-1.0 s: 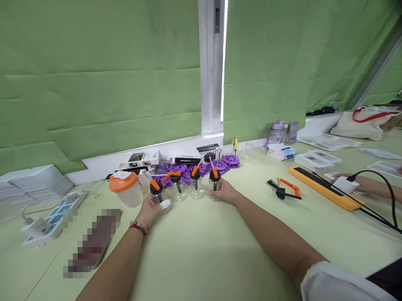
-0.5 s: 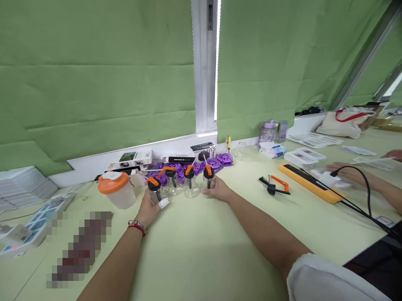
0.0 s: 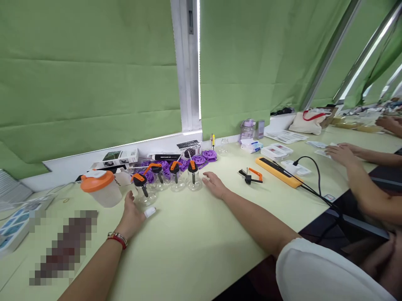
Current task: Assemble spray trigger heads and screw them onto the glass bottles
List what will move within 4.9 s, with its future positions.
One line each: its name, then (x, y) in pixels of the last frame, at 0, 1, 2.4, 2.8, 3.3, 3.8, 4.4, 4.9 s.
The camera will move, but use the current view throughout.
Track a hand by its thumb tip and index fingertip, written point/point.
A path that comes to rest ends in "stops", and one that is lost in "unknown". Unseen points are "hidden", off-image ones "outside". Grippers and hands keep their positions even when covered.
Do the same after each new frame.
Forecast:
open clear glass bottle: (222, 146) (222, 148) (152, 213) (140, 215) stops
black spray head with metal nozzle: (248, 179) hidden (249, 180) (212, 211) (184, 239) (170, 244) (154, 245) (157, 241)
black plastic pump tube: (242, 174) (242, 174) (242, 174) (242, 174) hidden hidden (183, 215) (190, 220)
left hand: (154, 208)/(133, 189) (170, 242)/(172, 217) (164, 214)/(150, 200) (177, 230)/(169, 208) (188, 245)/(190, 232) (177, 253)/(177, 240) (162, 249)/(160, 241) (179, 246)/(178, 226)
right hand: (204, 178)/(203, 175) (221, 146)/(224, 141) (255, 182)/(251, 181) (222, 213)/(214, 207) (226, 182)/(225, 177) (237, 179)/(233, 175) (189, 227)/(178, 215) (251, 175)/(255, 170)

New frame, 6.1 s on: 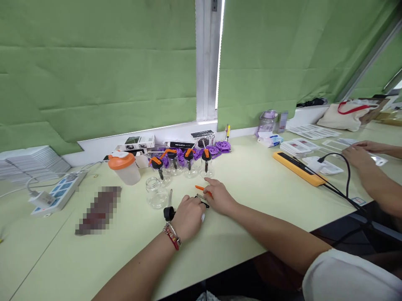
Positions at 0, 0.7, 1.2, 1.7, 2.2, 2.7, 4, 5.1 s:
black spray head with metal nozzle: (169, 213) (169, 213) (169, 213) hidden hidden hidden (174, 203) (172, 191)
orange trigger lever: (200, 188) (203, 188) (200, 187) (200, 187) (200, 187) (200, 187) (201, 185) (207, 181)
black plastic pump tube: (204, 203) (204, 203) (194, 190) (195, 188) (187, 187) (189, 188) (200, 194) (200, 194)
left hand: (198, 211)/(201, 216) (189, 198)/(195, 201) (192, 192)/(196, 192) (199, 193)/(200, 190) (192, 191)/(191, 189) (192, 192)/(192, 187) (178, 207)/(173, 209) (176, 199)/(177, 185)
right hand: (205, 195)/(203, 196) (206, 190)/(205, 193) (200, 191)/(195, 184) (198, 183)/(198, 179) (206, 217)/(203, 214) (197, 203)/(196, 201) (202, 194)/(205, 200) (213, 182)/(206, 180)

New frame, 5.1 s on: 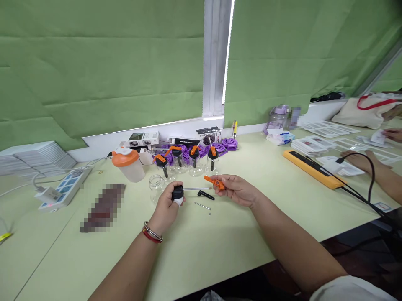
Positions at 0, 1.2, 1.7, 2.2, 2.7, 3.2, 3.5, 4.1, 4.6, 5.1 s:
black spray head with metal nozzle: (178, 193) (170, 189) (176, 192) (187, 198) (184, 198) (185, 199) (182, 196) stops
orange trigger lever: (215, 182) (189, 188) (198, 179) (193, 191) (190, 191) (191, 192) (191, 190) (190, 191) stops
thin metal piston rod: (202, 206) (202, 206) (202, 206) (202, 206) (202, 206) (202, 206) (202, 206) (202, 206) (202, 205) (196, 199)
left hand: (181, 199)/(183, 184) (176, 194)/(173, 180) (182, 195)/(180, 182) (180, 191)/(189, 184) (175, 187)/(187, 183) (176, 188)/(187, 184) (177, 188)/(185, 184) (177, 188)/(185, 185) (175, 186)/(183, 184) (174, 186)/(181, 185)
right hand: (221, 182)/(213, 180) (196, 190)/(197, 193) (208, 186)/(207, 191) (202, 193)/(203, 199) (200, 195)/(200, 199) (200, 197)/(203, 202) (201, 192)/(201, 197) (198, 192)/(199, 195) (206, 203)/(208, 206) (210, 196)/(210, 200)

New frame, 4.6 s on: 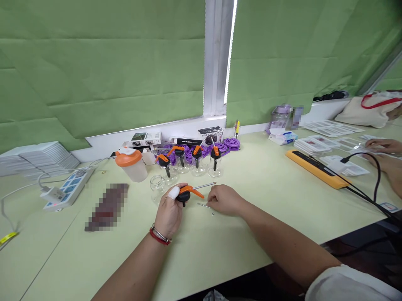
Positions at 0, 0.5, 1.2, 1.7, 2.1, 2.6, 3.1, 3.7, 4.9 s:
black spray head with metal nozzle: (183, 196) (183, 196) (187, 199) (190, 201) (188, 200) (193, 206) (185, 197) (182, 194) (182, 194)
orange trigger lever: (192, 190) (191, 189) (196, 195) (196, 197) (191, 191) (189, 188) (188, 186) stops
black plastic pump tube: hidden hidden (218, 202) hidden hidden hidden (218, 197) (202, 201) (202, 201)
thin metal piston rod: (205, 205) (199, 198) (190, 187) (186, 189) hidden hidden hidden hidden hidden
left hand: (179, 186)/(186, 184) (178, 186)/(184, 184) (185, 190)/(192, 188) (188, 190)/(194, 193) (184, 188)/(191, 188) (193, 197)/(200, 193) (188, 189)/(188, 191) (188, 189)/(185, 186) (193, 200)/(187, 193)
right hand: (210, 202)/(211, 206) (212, 196)/(213, 199) (196, 182)/(192, 186) (185, 184)/(184, 179) (187, 197)/(182, 193) (195, 207)/(191, 210) (214, 188)/(223, 191) (203, 204)/(204, 204) (201, 203)/(200, 204)

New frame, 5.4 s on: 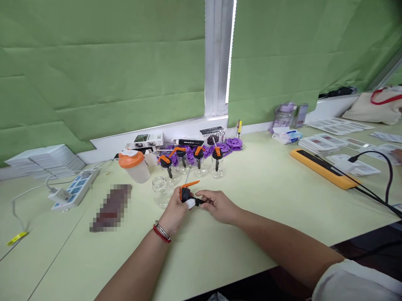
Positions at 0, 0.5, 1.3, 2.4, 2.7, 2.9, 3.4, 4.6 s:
black spray head with metal nozzle: (185, 195) (188, 188) (197, 189) (192, 198) (193, 200) (192, 201) (194, 207) (196, 213)
black plastic pump tube: (200, 201) (200, 206) (204, 213) (198, 213) (198, 214) (198, 214) (198, 216) (199, 221)
small metal screw: hidden hidden hidden (213, 214) (212, 215) (212, 214) (200, 209) hidden
left hand: (196, 200)/(190, 190) (208, 210)/(188, 178) (212, 228)/(195, 176) (204, 221)/(195, 184) (205, 223)/(196, 187) (204, 223)/(196, 188) (205, 227)/(200, 196) (207, 237)/(205, 209)
right hand: (203, 206)/(195, 201) (199, 207)/(196, 199) (201, 205)/(200, 201) (217, 217)/(211, 213) (214, 218)/(210, 217) (216, 215)/(214, 217) (204, 211)/(201, 210) (199, 221)/(201, 222)

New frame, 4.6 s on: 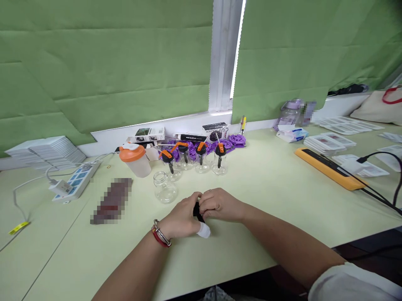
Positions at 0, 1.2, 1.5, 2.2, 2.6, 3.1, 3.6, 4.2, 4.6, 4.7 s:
black spray head with metal nozzle: (197, 209) (197, 209) (196, 209) (197, 218) stops
left hand: (208, 233)/(206, 205) (208, 232)/(205, 206) (207, 228)/(204, 208) (200, 217)/(205, 209) (200, 218)/(205, 209) (200, 220)/(207, 208) (199, 219)/(208, 209) (197, 215)/(201, 208) stops

